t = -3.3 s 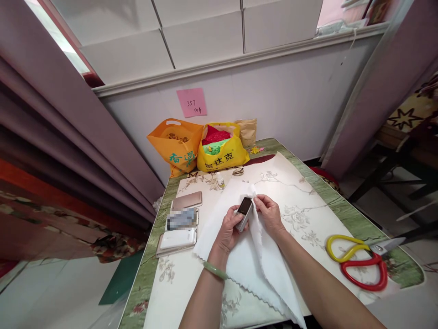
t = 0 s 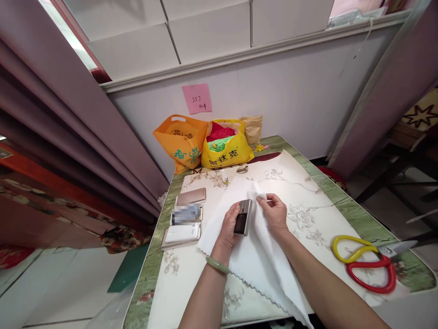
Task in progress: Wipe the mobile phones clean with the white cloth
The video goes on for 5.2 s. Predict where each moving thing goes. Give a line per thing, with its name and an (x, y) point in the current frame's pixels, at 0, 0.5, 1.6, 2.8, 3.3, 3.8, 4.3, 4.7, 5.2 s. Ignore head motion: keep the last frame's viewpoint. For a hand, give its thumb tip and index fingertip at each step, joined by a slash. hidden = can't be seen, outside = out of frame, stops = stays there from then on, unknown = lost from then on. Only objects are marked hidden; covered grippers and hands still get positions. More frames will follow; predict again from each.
silver keypad phone: (243, 217) (238, 215) (237, 212) (239, 212) (236, 208) (235, 208) (233, 212) (235, 213) (237, 209)
white cloth: (256, 250) (255, 251) (255, 252) (255, 252) (253, 254) (251, 257) (248, 254) (247, 256) (247, 249)
left hand: (240, 206)/(244, 203) (238, 207)/(240, 201) (236, 206)/(239, 201) (232, 202)/(238, 199) (232, 203)/(238, 202) (231, 203)/(238, 202) (226, 203)/(236, 200) stops
right hand: (259, 197)/(262, 198) (245, 214)/(241, 203) (240, 224)/(242, 223) (255, 202)/(253, 200) (242, 217)/(235, 211) (241, 236)/(231, 222) (233, 224)/(232, 202) (239, 241)/(232, 220) (236, 227)/(239, 202)

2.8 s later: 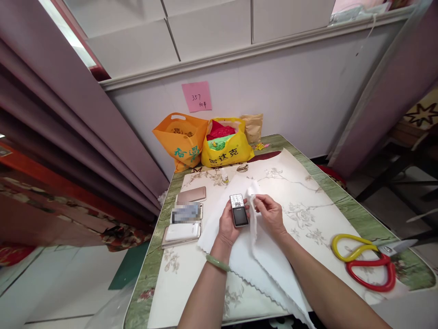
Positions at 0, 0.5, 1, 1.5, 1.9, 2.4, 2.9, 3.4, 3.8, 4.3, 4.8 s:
white cloth: (255, 250) (253, 252) (252, 255) (248, 252) (247, 254) (248, 247) (246, 244) (246, 243) (246, 244) (249, 244) (248, 247)
left hand: (233, 201)/(239, 198) (232, 202)/(238, 200) (231, 202)/(239, 200) (226, 201)/(236, 199) stops
right hand: (255, 201)/(253, 199) (242, 216)/(235, 210) (241, 234)/(232, 221) (234, 222)/(232, 200) (239, 239)/(232, 218) (237, 225)/(239, 200) (230, 218)/(229, 197) (242, 208)/(239, 202) (237, 210)/(237, 211) (238, 195)/(239, 197) (235, 216)/(239, 216)

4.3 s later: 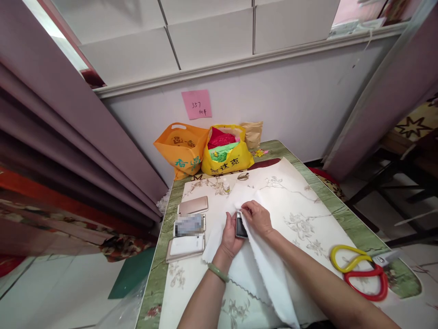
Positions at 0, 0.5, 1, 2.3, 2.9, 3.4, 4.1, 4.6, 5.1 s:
left hand: (231, 211)/(242, 210) (232, 212)/(243, 210) (232, 212)/(244, 211) (232, 213)/(244, 212) (231, 213)/(244, 213) (233, 213)/(244, 212) (233, 213)/(244, 214) (233, 213)/(245, 213) (240, 216)/(247, 214)
right hand: (243, 209)/(242, 210) (240, 231)/(244, 230) (247, 235)/(243, 234) (249, 225)/(243, 221) (244, 222)/(237, 219) (246, 212)/(242, 209) (243, 224)/(237, 220) (248, 216)/(243, 214) (263, 221)/(257, 217)

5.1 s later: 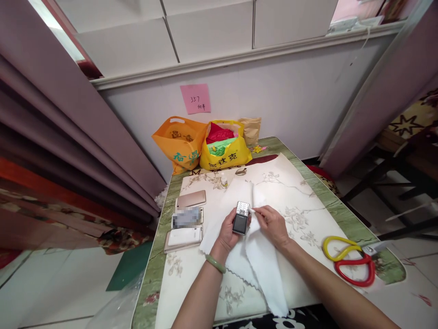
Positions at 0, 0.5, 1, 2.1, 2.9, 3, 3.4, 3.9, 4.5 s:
silver keypad phone: (241, 218) (242, 218) (242, 218) (244, 223) (243, 207) (242, 206) (236, 210) (239, 211) (240, 214)
left hand: (236, 208)/(243, 206) (237, 208)/(239, 207) (238, 210)/(241, 208) (243, 213)/(247, 211) (240, 213)/(239, 206) (238, 210)/(240, 206) (227, 207)/(236, 204) (243, 215)/(239, 207) (245, 218)/(241, 208)
right hand: (258, 212)/(253, 209) (247, 217)/(242, 212) (252, 223)/(246, 220) (251, 207)/(246, 205) (257, 206)/(256, 209) (258, 208)/(256, 209) (269, 203)/(268, 203) (271, 209)/(272, 211) (274, 211)/(276, 213)

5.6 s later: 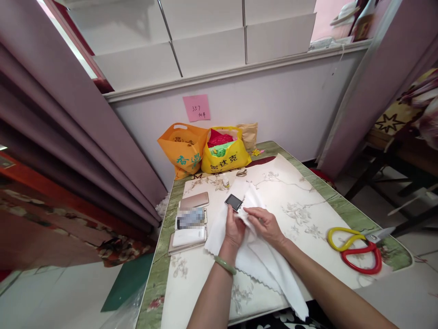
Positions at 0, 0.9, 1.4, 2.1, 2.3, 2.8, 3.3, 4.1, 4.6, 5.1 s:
left hand: (231, 205)/(242, 201) (247, 208)/(241, 200) (248, 211)/(241, 202) (246, 209)/(240, 201) (245, 210)/(240, 201) (242, 211)/(237, 200) (245, 214)/(242, 203) stops
right hand: (251, 216)/(249, 209) (252, 209)/(257, 213) (254, 210)/(257, 212) (253, 220)/(248, 209) (249, 222)/(244, 213) (260, 211)/(254, 207) stops

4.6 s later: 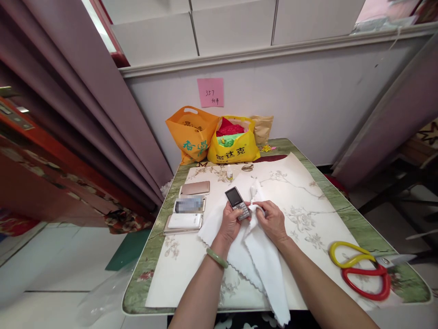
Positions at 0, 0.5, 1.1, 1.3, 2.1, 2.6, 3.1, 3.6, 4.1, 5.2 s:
left hand: (245, 210)/(242, 201) (246, 209)/(242, 202) (246, 211)/(242, 198) (246, 210)/(241, 198) (246, 208)/(240, 201) (228, 197)/(244, 195) (247, 208)/(241, 197) (246, 206)/(243, 198) (241, 203)/(238, 196) (239, 201)/(242, 197)
right hand: (260, 210)/(254, 205) (260, 209)/(254, 204) (259, 209)/(254, 201) (259, 209)/(260, 200) (261, 207)/(261, 199) (255, 212)/(252, 208) (261, 210)/(261, 195) (260, 206)/(259, 197) (254, 209)/(253, 201) (256, 206)/(254, 208)

